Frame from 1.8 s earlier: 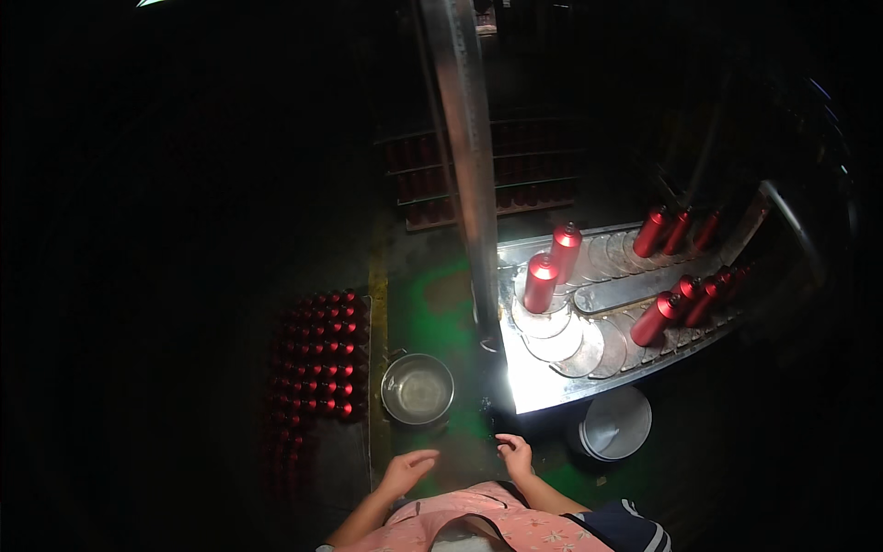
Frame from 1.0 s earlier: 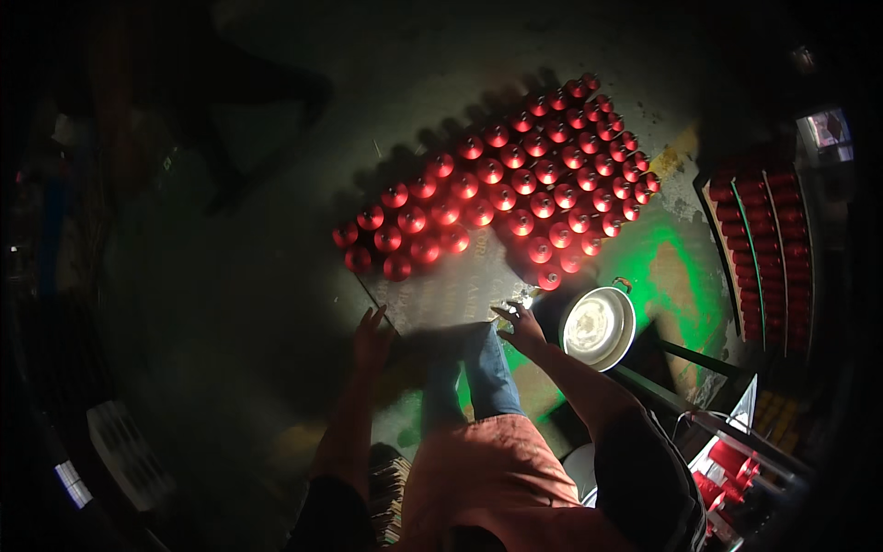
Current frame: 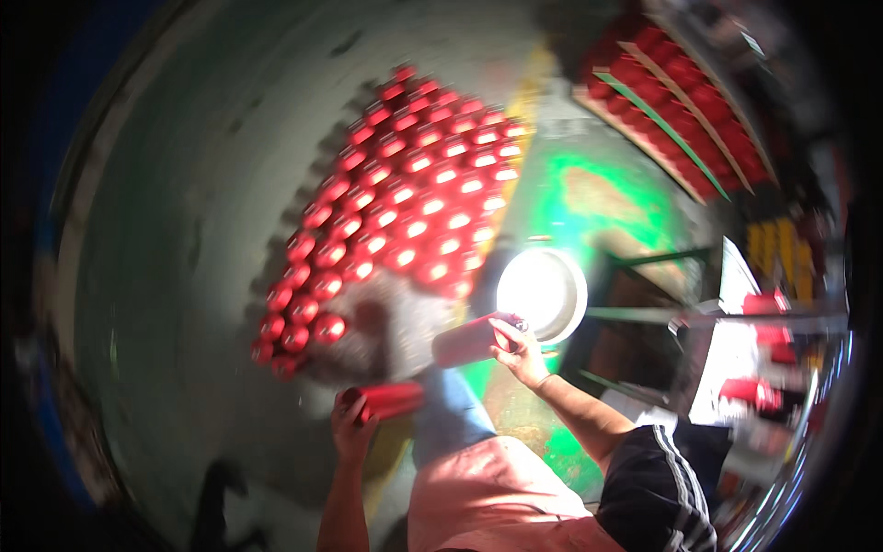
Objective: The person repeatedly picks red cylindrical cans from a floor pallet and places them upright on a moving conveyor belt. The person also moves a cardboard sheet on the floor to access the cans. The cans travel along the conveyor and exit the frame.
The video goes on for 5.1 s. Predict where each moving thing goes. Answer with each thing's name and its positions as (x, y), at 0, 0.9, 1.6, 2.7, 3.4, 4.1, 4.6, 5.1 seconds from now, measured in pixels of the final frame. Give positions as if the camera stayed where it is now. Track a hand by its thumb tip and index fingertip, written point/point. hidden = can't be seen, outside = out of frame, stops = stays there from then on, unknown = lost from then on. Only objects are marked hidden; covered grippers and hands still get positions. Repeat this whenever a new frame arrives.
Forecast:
red aluminum can: (382, 402) (558, 229) (560, 242) (791, 329) (791, 340) (786, 329) hidden hidden
red aluminum can: (476, 341) (742, 313) (766, 439) (793, 434) (793, 434) (793, 434) hidden hidden
left hand: (374, 419)/(362, 400) (564, 253)/(584, 250) (573, 265)/(589, 275) (804, 333)/(812, 319) (798, 356)/(806, 347) (596, 538)/(593, 527) (321, 533)/(313, 518) (288, 412)/(258, 394)
right hand: (489, 354)/(489, 323) (698, 307)/(680, 285) (735, 419)/(730, 392) (738, 432)/(747, 427) (610, 524)/(610, 522) (668, 458)/(670, 443) (544, 487)/(537, 471) (343, 395)/(310, 372)

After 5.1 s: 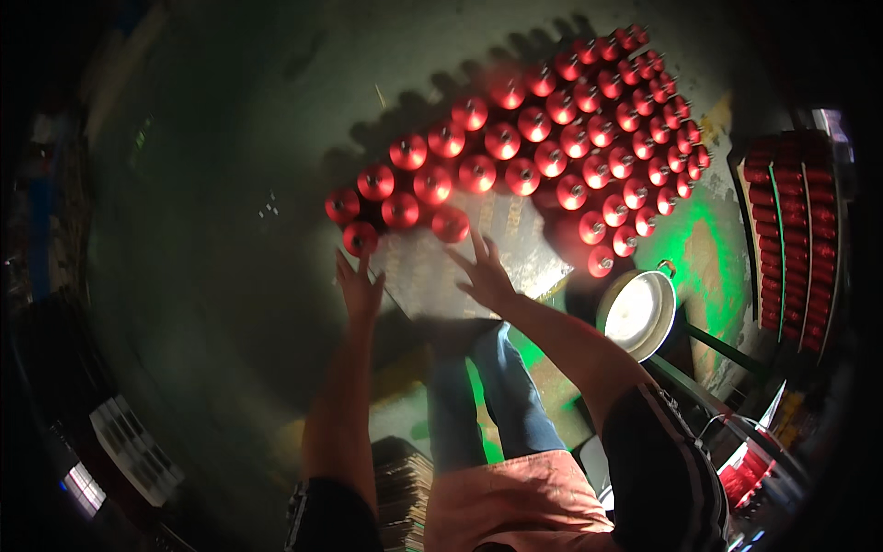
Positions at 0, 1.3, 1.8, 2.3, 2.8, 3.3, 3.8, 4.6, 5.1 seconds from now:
red aluminum can: (360, 237) (686, 431) (721, 384) (797, 341) (837, 209) (836, 188) (843, 234) (808, 372) (767, 488)
red aluminum can: (450, 224) (762, 430) (750, 415) (747, 398) (787, 383) (787, 362) (795, 395) (797, 423) (801, 455)
left hand: (381, 275)/(365, 242) (700, 372)/(700, 355) (714, 367)/(714, 378) (799, 294)/(789, 310) (827, 193)/(831, 227) (828, 173)/(830, 199) (840, 234)/(836, 251) (810, 375)/(803, 383) (765, 483)/(762, 493)
right hand: (458, 285)/(446, 248) (746, 453)/(749, 426) (736, 416)/(741, 400) (726, 412)/(738, 383) (769, 395)/(780, 362) (775, 370)/(782, 347) (787, 394)/(793, 374) (791, 424)/(790, 424) unknown

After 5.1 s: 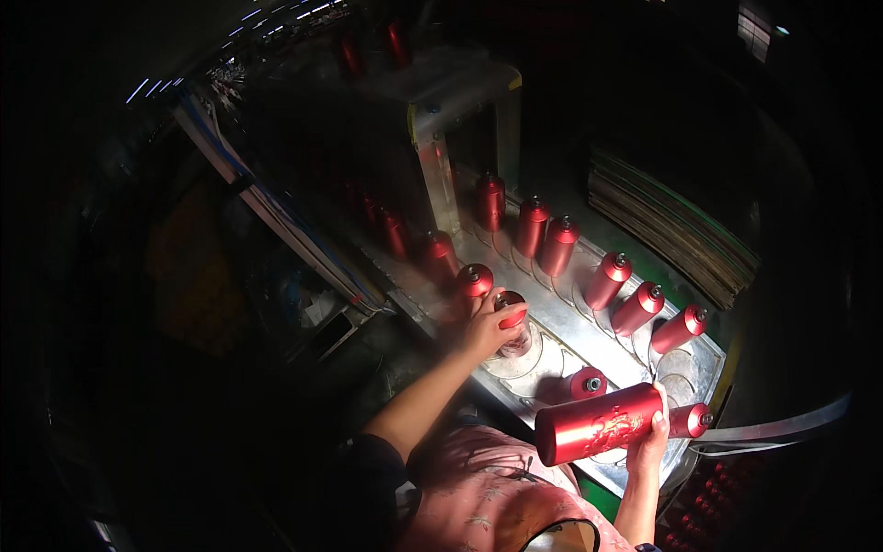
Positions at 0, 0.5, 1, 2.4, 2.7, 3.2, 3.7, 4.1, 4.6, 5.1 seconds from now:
red aluminum can: (509, 313) (542, 347) (579, 386) hidden hidden hidden hidden hidden hidden hidden
red aluminum can: (600, 424) (582, 396) (617, 424) hidden hidden hidden hidden hidden hidden hidden
red aluminum can: hidden hidden hidden outside outside outside outside outside (733, 541) (757, 473)
red aluminum can: hidden hidden hidden outside outside outside outside outside outside (759, 516)
left hand: (520, 327)/(526, 305) (548, 368)/(563, 349) (556, 386)/(569, 368) (670, 551)/(671, 551) outside outside outside outside (741, 527)/(748, 510) (753, 468)/(750, 480)
right hand: (660, 415)/(650, 386) (578, 412)/(593, 385) (597, 431)/(614, 408) outside outside outside outside outside unknown

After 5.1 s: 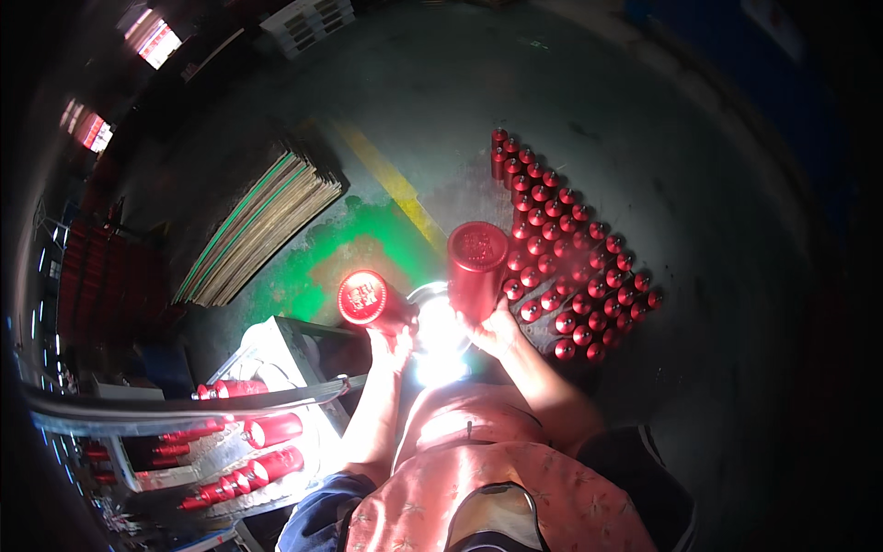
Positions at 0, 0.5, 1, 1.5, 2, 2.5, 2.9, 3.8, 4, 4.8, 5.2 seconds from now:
red aluminum can: (374, 304) (346, 289) (361, 405) (287, 535) (215, 497) (230, 494) (249, 502) hidden hidden hidden hidden
red aluminum can: (476, 269) (439, 272) (516, 392) (440, 485) (235, 502) (251, 482) (265, 484) hidden hidden hidden hidden
red aluminum can: (529, 310) (529, 310) (529, 310) (529, 310) (529, 310) (529, 310) (529, 310) (529, 310) (529, 310) (519, 322) (482, 339)
left hand: (362, 314)/(393, 303) (356, 295)/(382, 289) (339, 408)/(363, 397) (259, 526)/(263, 514) (231, 495)/(220, 487) (249, 492)/(236, 483) (319, 502)/(320, 497) (513, 344)/(525, 327) (521, 334)/(531, 317) (512, 341)/(518, 328) (463, 358)/(454, 333)
right hand: (496, 286)/(459, 288) (454, 282)/(423, 280) (515, 391)/(489, 386) (440, 473)/(422, 468) (246, 514)/(229, 501) (264, 498)/(246, 491) (383, 490)/(373, 481) (550, 404)/(565, 384) (545, 370)/(557, 349) (558, 371)/(567, 354) (586, 347)/(596, 323)

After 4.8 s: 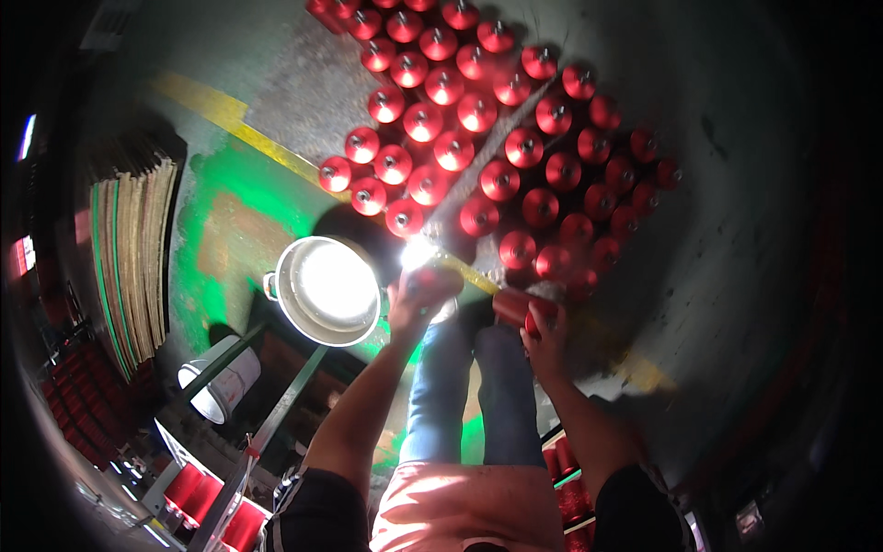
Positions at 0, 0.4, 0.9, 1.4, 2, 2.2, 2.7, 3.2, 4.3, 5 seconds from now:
red aluminum can: (430, 287) (311, 487) (223, 456) (191, 419) (207, 509) (275, 543) outside outside outside hidden
red aluminum can: (524, 309) (501, 413) (229, 466) (188, 438) (340, 543) (457, 540) (416, 545) outside outside hidden
left hand: (435, 308)/(437, 287) (311, 491)/(275, 470) (197, 458)/(201, 430) (202, 401)/(208, 390) (207, 483)/(207, 479) (263, 518)/(269, 516) (283, 551)/(288, 546) outside (290, 521)/(283, 516) (459, 263)/(475, 226)
right hand: (523, 334)/(532, 307) (548, 401)/(571, 357) (295, 463)/(252, 451) (220, 428)/(187, 429) (335, 527)/(299, 529) (460, 519)/(434, 525) (415, 539)/(397, 535) outside (428, 484)/(421, 474) (538, 328)/(567, 301)

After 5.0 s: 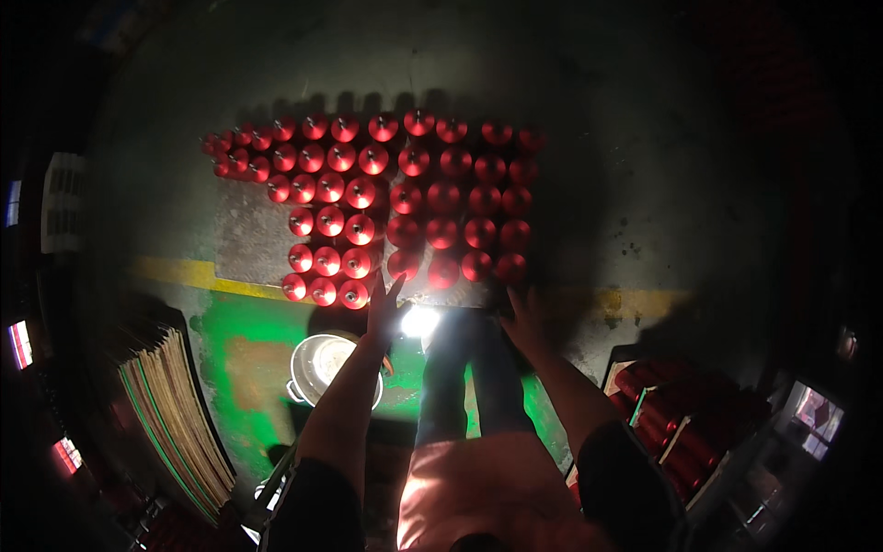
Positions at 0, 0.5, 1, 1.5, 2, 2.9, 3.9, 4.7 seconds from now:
red aluminum can: (403, 265) (404, 264) (402, 315) (322, 516) (273, 515) (255, 528) outside outside
red aluminum can: (510, 268) (517, 263) (526, 293) (399, 357) (254, 461) (291, 527) outside outside
left hand: (410, 303)/(405, 271) (422, 278)/(419, 258) (406, 331)/(395, 314) (307, 534)/(278, 517) (267, 514)/(256, 492) (257, 519)/(255, 507) outside outside
right hand: (502, 319)/(512, 287) (504, 281)/(507, 258) (535, 310)/(534, 285) (457, 330)/(436, 282) (256, 446)/(243, 459) (288, 507)/(266, 511) outside/(375, 546) outside

